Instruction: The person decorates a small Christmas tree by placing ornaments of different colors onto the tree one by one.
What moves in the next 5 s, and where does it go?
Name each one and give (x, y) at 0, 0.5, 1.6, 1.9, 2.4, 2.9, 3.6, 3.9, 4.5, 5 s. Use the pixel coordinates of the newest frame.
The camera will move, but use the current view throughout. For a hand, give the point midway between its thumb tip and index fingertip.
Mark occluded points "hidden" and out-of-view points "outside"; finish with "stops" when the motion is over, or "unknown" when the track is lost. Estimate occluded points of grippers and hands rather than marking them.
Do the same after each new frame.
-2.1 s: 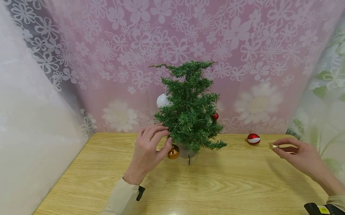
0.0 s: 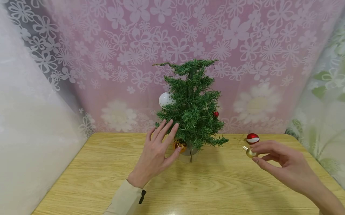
small gold ball ornament: (251, 153) (246, 158) (224, 172) (225, 173) (229, 175) (223, 177) (202, 158) (196, 148) (190, 137) (187, 133)
left hand: (183, 136) (184, 139) (209, 168) (208, 168) (205, 166) (206, 166) (195, 154) (191, 146) (185, 123) (188, 119)
right hand: (257, 157) (251, 164) (230, 177) (226, 177) (221, 176) (214, 172) (213, 156) (209, 146) (202, 126) (200, 124)

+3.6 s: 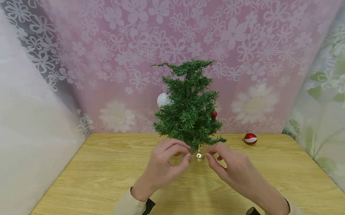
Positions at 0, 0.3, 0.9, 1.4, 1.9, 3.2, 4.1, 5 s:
small gold ball ornament: (200, 158) (194, 148) (188, 136) (185, 132) (186, 135) (186, 136) (183, 135) (167, 133)
left hand: (193, 155) (189, 146) (183, 123) (186, 119) (187, 122) (194, 117) (186, 117) (175, 115)
right hand: (211, 156) (207, 146) (200, 126) (198, 124) (197, 128) (249, 123) (249, 136) (252, 141)

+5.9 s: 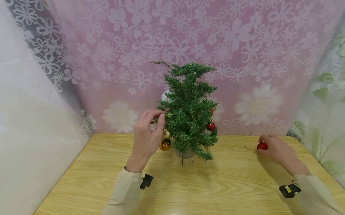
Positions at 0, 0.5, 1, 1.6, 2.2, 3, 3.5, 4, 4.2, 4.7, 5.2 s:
red and white ball ornament: (263, 146) (263, 143) (260, 143) (255, 143) (250, 146) (244, 150) (244, 150) (243, 148) (241, 148) (238, 148) (233, 149)
left hand: (169, 115) (167, 115) (179, 122) (183, 131) (183, 132) (187, 132) (189, 133) (187, 131) stops
right hand: (261, 147) (261, 144) (260, 144) (255, 145) (252, 148) (247, 154) (247, 155) (245, 151) (244, 151) (242, 151) (238, 152)

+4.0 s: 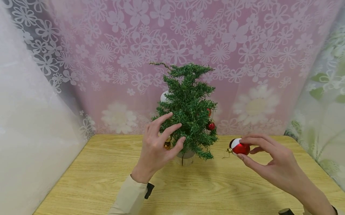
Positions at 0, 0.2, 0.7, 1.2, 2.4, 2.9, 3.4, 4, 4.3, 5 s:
red and white ball ornament: (240, 148) (238, 147) (235, 147) (230, 148) (220, 147) (219, 150) (221, 153) (220, 163) (220, 167) (217, 168)
left hand: (186, 131) (185, 130) (185, 129) (184, 129) (198, 147) (207, 157) (203, 153) (200, 152) (201, 153) (204, 154)
right hand: (243, 150) (241, 150) (239, 150) (235, 151) (227, 152) (226, 155) (225, 157) (216, 164) (214, 165) (210, 161)

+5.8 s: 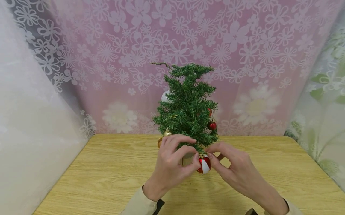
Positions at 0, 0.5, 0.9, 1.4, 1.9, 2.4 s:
red and white ball ornament: (203, 164) (201, 153) (201, 142) (197, 113) (193, 96) hidden
left hand: (199, 153) (198, 141) (198, 128) (194, 98) (191, 80) unknown
right hand: (211, 156) (213, 145) (212, 130) (208, 100) (202, 78) unknown

